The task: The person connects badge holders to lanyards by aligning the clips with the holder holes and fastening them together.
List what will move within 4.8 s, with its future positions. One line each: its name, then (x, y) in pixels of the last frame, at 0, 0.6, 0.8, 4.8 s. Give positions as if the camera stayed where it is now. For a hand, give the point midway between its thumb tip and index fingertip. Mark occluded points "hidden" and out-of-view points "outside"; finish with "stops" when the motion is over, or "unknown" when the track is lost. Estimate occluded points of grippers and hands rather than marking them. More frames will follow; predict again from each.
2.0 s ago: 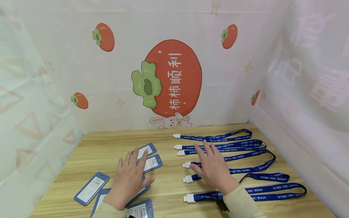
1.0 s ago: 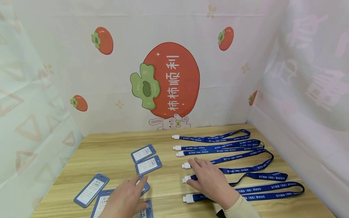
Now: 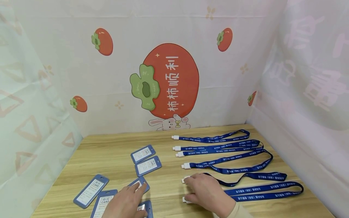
right hand: (181, 192) (182, 197) (183, 199) (182, 201)

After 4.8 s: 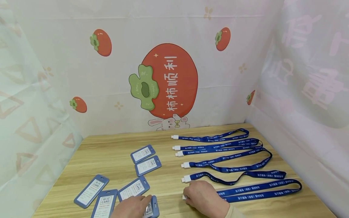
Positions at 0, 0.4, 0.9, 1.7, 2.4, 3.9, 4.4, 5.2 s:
blue ID badge holder: hidden hidden hidden (150, 207) (152, 206) (155, 205) stops

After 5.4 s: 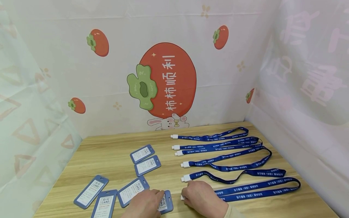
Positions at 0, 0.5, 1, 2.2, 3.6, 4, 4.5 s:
right hand: (180, 201) (179, 201) (177, 201) (176, 202) (173, 203) (175, 203) (176, 203)

